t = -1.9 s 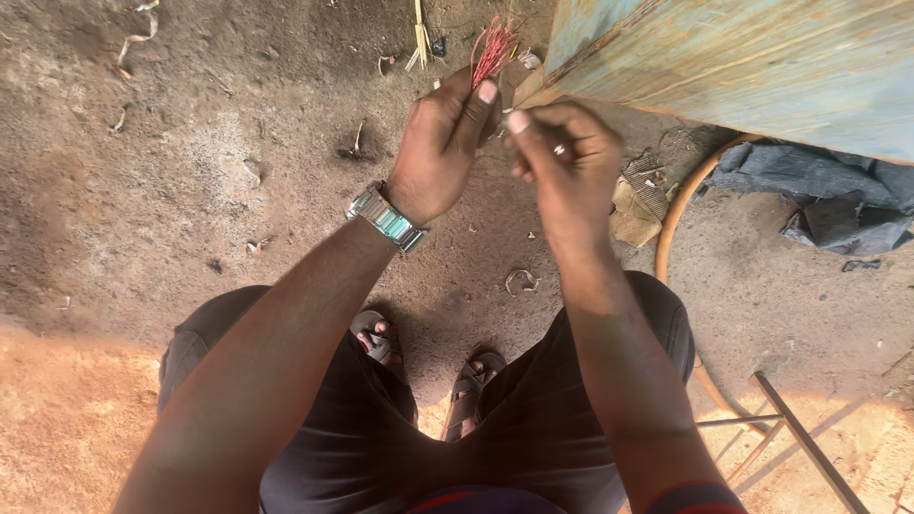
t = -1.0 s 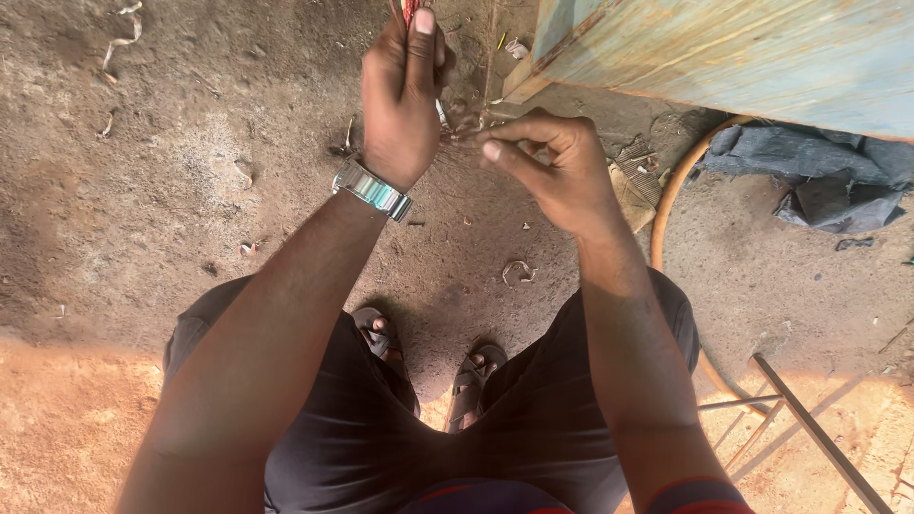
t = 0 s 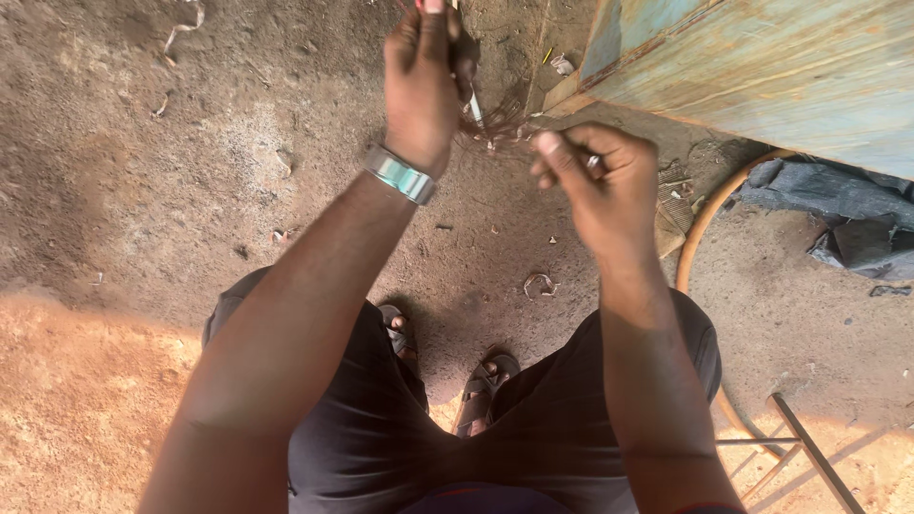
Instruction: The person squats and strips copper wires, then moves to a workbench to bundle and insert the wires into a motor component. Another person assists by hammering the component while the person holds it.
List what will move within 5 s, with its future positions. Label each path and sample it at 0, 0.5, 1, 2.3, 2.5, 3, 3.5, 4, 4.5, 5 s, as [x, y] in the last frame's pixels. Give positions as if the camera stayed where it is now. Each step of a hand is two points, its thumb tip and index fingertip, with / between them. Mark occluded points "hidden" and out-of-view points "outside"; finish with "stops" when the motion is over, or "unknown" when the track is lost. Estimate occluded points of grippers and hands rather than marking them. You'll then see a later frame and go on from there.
bundle of reddish copper wire strands: [471, 128] [447, 109] [492, 26] [520, 56] [514, 57] [525, 55] [464, 30] [465, 10] [360, 60] [521, 49]
left hand: [432, 2]/[458, 40] outside/[418, 30] [476, 55]/[477, 78] [491, 77]/[499, 103] [480, 84]/[488, 111] [502, 79]/[508, 95] [464, 65]/[474, 91] [464, 31]/[494, 73] outside [535, 78]/[546, 67]
right hand: [540, 140]/[535, 147] [565, 133]/[562, 146] [480, 168]/[508, 104] [588, 99]/[577, 97] [532, 167]/[552, 144] [551, 160]/[561, 162] [644, 141]/[646, 143] [514, 187]/[521, 200] [557, 166]/[567, 173] [583, 137]/[585, 137]

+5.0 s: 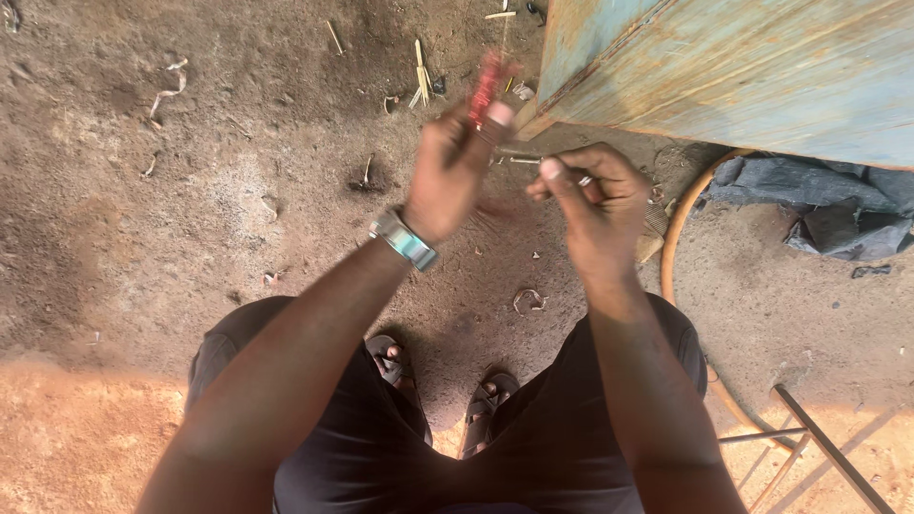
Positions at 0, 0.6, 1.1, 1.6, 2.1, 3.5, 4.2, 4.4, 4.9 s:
bundle of reddish copper wire strands: [484, 93] [417, 145] [491, 89] [553, 138] [510, 172] hidden [529, 124] [553, 142] [564, 131]
left hand: [500, 117]/[509, 106] [370, 29]/[396, 64] [500, 111]/[512, 112] [553, 156]/[556, 185] [562, 94]/[536, 117] [459, 116]/[441, 130] [526, 137]/[511, 148] [547, 154]/[532, 163] [549, 153]/[539, 142]
right hand: [551, 165]/[552, 164] [515, 180]/[516, 176] [562, 170]/[562, 165] [558, 175]/[565, 171] [683, 174]/[676, 169] [496, 217]/[501, 218] [518, 228]/[522, 228] [528, 214]/[533, 215] [548, 182]/[552, 183]

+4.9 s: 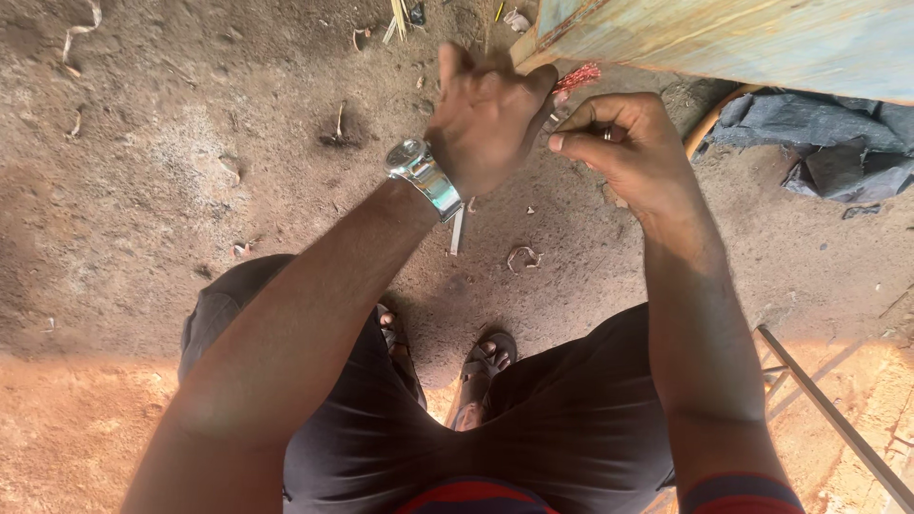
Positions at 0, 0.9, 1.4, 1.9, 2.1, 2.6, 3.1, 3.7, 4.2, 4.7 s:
bundle of reddish copper wire strands: [574, 79] [563, 33] hidden hidden hidden [51, 95] [4, 173] [9, 155] stops
left hand: [556, 106]/[544, 93] [542, 65]/[541, 86] outside unknown
right hand: [554, 142]/[559, 143] [573, 85]/[575, 81] outside [422, 19]/[422, 16] [385, 47]/[392, 33] outside outside outside outside outside

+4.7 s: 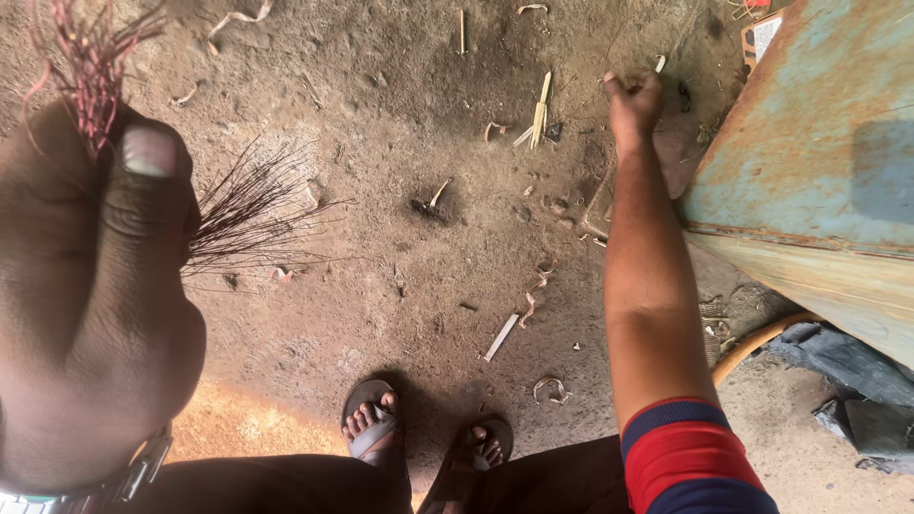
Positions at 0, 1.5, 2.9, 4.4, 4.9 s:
bundle of reddish copper wire strands: [208, 240] [234, 224] [183, 477] hidden hidden
left hand: [145, 132]/[188, 195] [191, 157]/[212, 192] outside/[155, 507] unknown
right hand: [606, 55]/[630, 50] [578, 71]/[573, 80] [676, 385]/[669, 386] unknown

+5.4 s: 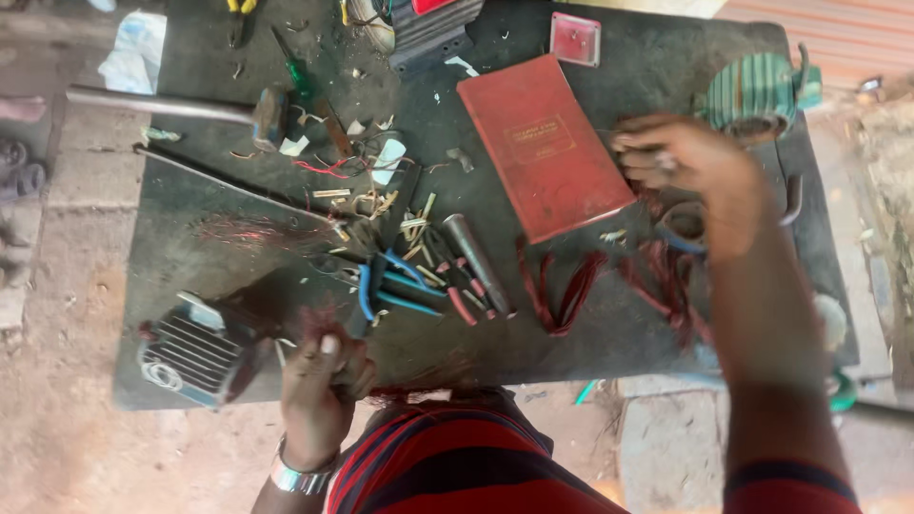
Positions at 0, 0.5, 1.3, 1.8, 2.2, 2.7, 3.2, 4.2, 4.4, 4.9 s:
bundle of reddish copper wire strands: [326, 326] [419, 391] [429, 246] [338, 239] [294, 238] [358, 224] [398, 219] [364, 225] [379, 225] [401, 220]
left hand: [324, 338]/[336, 361] [335, 355]/[355, 385] [433, 262]/[457, 261] [335, 241]/[356, 261] [292, 241]/[317, 259] [370, 235]/[382, 255] [407, 229]/[425, 241] [371, 235]/[388, 263] [387, 235]/[398, 260] [412, 228]/[427, 252]
right hand: [617, 142]/[616, 147] [587, 140]/[586, 118] [480, 287]/[478, 274] [480, 301]/[477, 286] [572, 196]/[581, 194] [563, 200]/[568, 201] [492, 275]/[496, 271] [594, 143]/[600, 135] [592, 143]/[596, 143] [559, 232]/[552, 228]

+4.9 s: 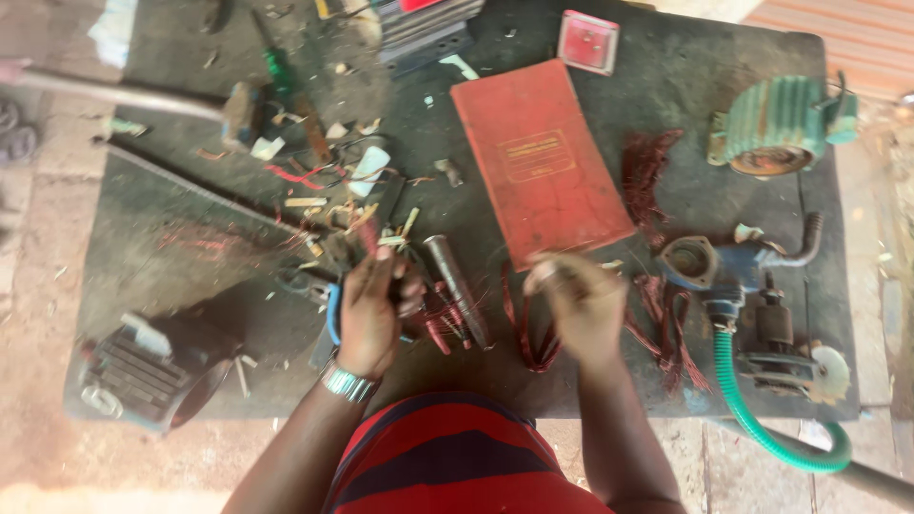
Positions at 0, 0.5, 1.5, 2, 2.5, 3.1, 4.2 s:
bundle of reddish copper wire strands: [370, 240] [361, 254] [329, 244] [331, 251] [338, 252] [340, 251] [326, 255]
left hand: [381, 249]/[397, 275] [371, 256]/[396, 271] [339, 250]/[355, 274] [339, 259]/[342, 290] [349, 265]/[351, 290] [353, 266]/[360, 286] [340, 270]/[345, 293]
right hand: [542, 267]/[536, 260] [460, 344]/[459, 352] [525, 307]/[518, 302] [597, 205]/[601, 200] [593, 197]/[598, 194] [595, 199]/[593, 200] [638, 255]/[637, 248]

